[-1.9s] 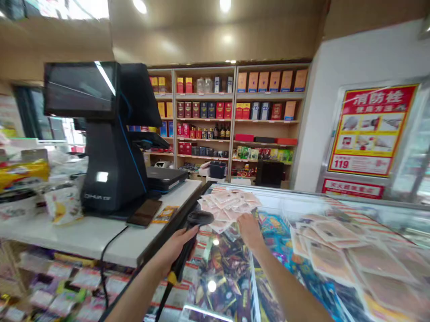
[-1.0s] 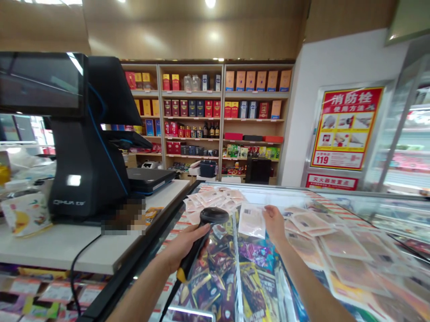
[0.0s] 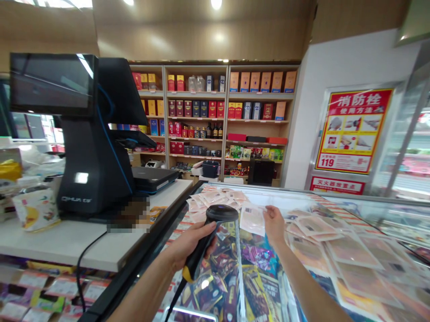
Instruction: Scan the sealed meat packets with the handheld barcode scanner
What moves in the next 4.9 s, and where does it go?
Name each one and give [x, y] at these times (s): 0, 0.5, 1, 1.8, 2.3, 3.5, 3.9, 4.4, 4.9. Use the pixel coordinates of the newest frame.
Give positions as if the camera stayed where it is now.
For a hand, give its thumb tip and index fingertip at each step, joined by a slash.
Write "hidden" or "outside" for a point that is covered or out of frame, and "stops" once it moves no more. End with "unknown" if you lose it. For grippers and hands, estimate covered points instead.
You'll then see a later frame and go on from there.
black and yellow barcode scanner: [209, 233] [202, 228] [196, 229] [173, 235] [206, 236] [224, 225] [208, 224] [188, 228] [187, 231]
sealed meat packet: [253, 219] [293, 216] [304, 220] [317, 229] [317, 229] hidden hidden hidden hidden
sealed meat packet: hidden hidden hidden [209, 222] [253, 226] [315, 219] [316, 223] [320, 225] [320, 225]
left hand: [215, 223]/[215, 233] [210, 218]/[207, 231] [204, 219]/[202, 232] [182, 224]/[180, 240] [213, 226]/[210, 238] [232, 215]/[229, 226] [215, 211]/[213, 223] [195, 215]/[195, 228] [194, 218]/[193, 230]
right hand: [264, 212]/[265, 208] [305, 206]/[305, 201] [308, 206]/[308, 202] [224, 226]/[220, 228] [264, 215]/[264, 213] [332, 214]/[329, 209] [326, 209]/[326, 203] [225, 218]/[229, 212] [229, 220]/[229, 220]

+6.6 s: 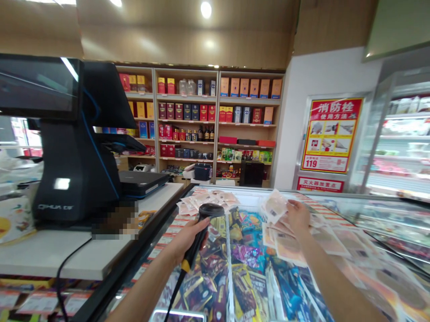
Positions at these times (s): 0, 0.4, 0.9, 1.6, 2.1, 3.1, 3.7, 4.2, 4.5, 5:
black and yellow barcode scanner: [202, 228] [205, 224] [197, 221] [185, 216] [185, 212] [199, 226] [201, 227] [213, 223] [220, 229] [220, 230]
sealed meat packet: [275, 207] [304, 215] [304, 218] hidden hidden hidden hidden hidden hidden hidden
bunch of sealed meat packets: [207, 199] [207, 199] [207, 199] [207, 202] [211, 203] [199, 228] [191, 226] stops
sealed meat packet: hidden hidden hidden hidden hidden hidden [223, 219] [231, 217] [259, 207] [256, 207]
left hand: [210, 218]/[206, 230] [213, 213]/[211, 223] [201, 209]/[202, 218] [189, 206]/[192, 215] [185, 204]/[191, 213] [202, 213]/[206, 222] [206, 216]/[208, 225] [216, 213]/[220, 220] [221, 221]/[226, 227] [223, 223]/[228, 228]
right hand: [288, 204]/[287, 202] [319, 213]/[318, 210] [256, 204]/[256, 202] [214, 194]/[220, 191] [207, 196]/[212, 196] [230, 212]/[233, 211] [230, 214]/[233, 215] [240, 213]/[241, 218] [266, 212]/[269, 214] [265, 212]/[270, 214]

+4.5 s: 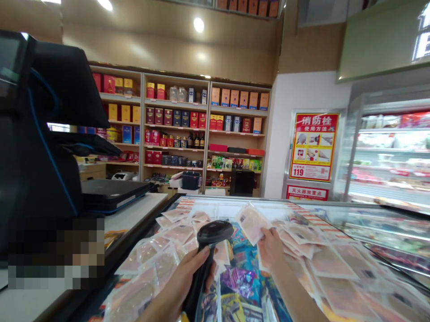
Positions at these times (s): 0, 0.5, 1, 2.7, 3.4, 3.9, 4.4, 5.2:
black and yellow barcode scanner: [206, 257] [206, 259] [211, 253] [203, 252] [211, 257] [202, 250] [197, 248] [197, 252]
sealed meat packet: [253, 223] [250, 224] hidden [312, 237] [312, 237] [312, 237] [312, 237] hidden
sealed meat packet: hidden hidden hidden hidden [245, 231] [253, 233] [267, 237] [265, 239]
left hand: [208, 247]/[215, 253] [210, 249]/[217, 254] [215, 241]/[221, 247] [211, 238]/[213, 246] [217, 243]/[221, 254] [208, 236]/[210, 245] [206, 235]/[205, 246] [207, 236]/[205, 251]

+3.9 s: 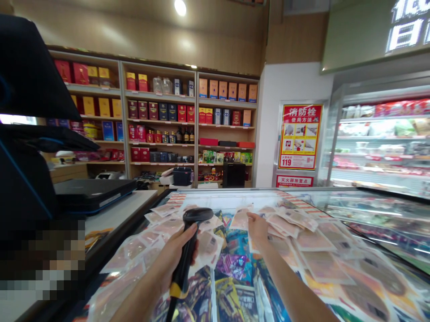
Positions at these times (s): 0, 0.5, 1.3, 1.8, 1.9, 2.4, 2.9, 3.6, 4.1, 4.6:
black and yellow barcode scanner: [190, 239] [185, 238] [185, 241] [198, 248] [200, 251] [200, 255] [194, 249] [194, 262] [167, 247] [157, 246]
sealed meat packet: [242, 219] [256, 222] [253, 222] hidden hidden hidden hidden hidden hidden hidden
sealed meat packet: [209, 248] [209, 248] [207, 245] [231, 214] [234, 215] [241, 209] [243, 208] [238, 210] hidden hidden
left hand: [196, 224]/[199, 234] [194, 224]/[193, 235] [195, 224]/[194, 239] [205, 232]/[208, 244] [206, 233]/[209, 247] [207, 237]/[212, 248] [202, 235]/[205, 245] [203, 250]/[206, 263] [179, 233]/[178, 242] [169, 229]/[168, 241]
right hand: [251, 219]/[247, 214] [256, 219]/[259, 212] [217, 255]/[217, 247] [242, 221]/[244, 222] [241, 222]/[243, 222] [248, 219]/[249, 219] [251, 217]/[251, 217] [247, 219]/[248, 219] unknown

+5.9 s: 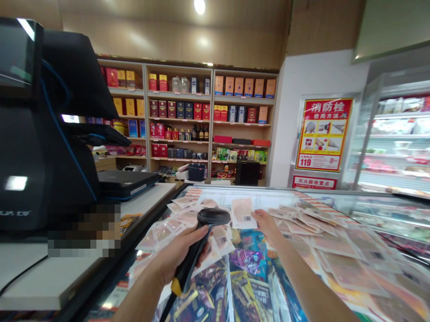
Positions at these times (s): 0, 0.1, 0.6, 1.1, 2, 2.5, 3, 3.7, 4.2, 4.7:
black and yellow barcode scanner: [201, 239] [207, 244] [212, 251] [207, 244] [186, 233] [184, 231] [188, 233] [205, 243] [200, 239] [190, 234]
sealed meat packet: [245, 211] [248, 211] [245, 213] [252, 209] [271, 219] hidden hidden hidden hidden hidden
sealed meat packet: hidden hidden hidden hidden hidden [207, 230] [220, 224] [245, 205] [250, 204] [287, 207]
left hand: [208, 226]/[208, 241] [214, 231]/[215, 244] [220, 236]/[222, 248] [214, 230]/[217, 242] [198, 219]/[196, 229] [191, 215]/[193, 227] [196, 218]/[197, 228] [210, 229]/[211, 240] [206, 225]/[209, 236] [198, 219]/[198, 229]

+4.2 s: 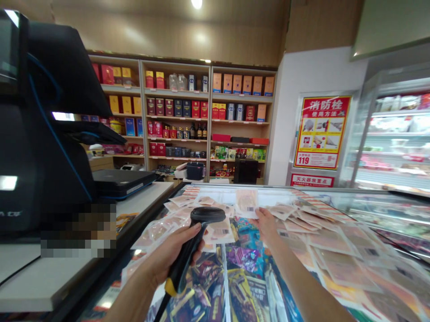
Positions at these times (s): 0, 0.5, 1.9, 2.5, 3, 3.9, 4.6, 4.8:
black and yellow barcode scanner: [195, 239] [184, 234] [185, 235] [196, 244] [198, 248] [177, 239] [119, 257] [154, 250]
sealed meat packet: [247, 203] [284, 205] [285, 210] [285, 210] [285, 210] hidden hidden hidden
sealed meat packet: [220, 231] [220, 231] [223, 227] [239, 208] [237, 205] [281, 213] [277, 221] [277, 221]
sealed meat packet: hidden hidden hidden hidden hidden [200, 237] [177, 245] [196, 237]
left hand: [200, 224]/[204, 236] [193, 218]/[193, 229] [193, 221]/[192, 233] [202, 229]/[203, 242] [207, 232]/[207, 248] [184, 224]/[187, 236] [132, 237]/[139, 248] [164, 230]/[168, 243]
right hand: [255, 209]/[256, 209] [294, 207]/[295, 203] [228, 232]/[228, 228] [249, 209]/[249, 210] [248, 209]/[248, 210] [283, 203]/[283, 196] [169, 274]/[168, 250] [201, 251]/[206, 221]

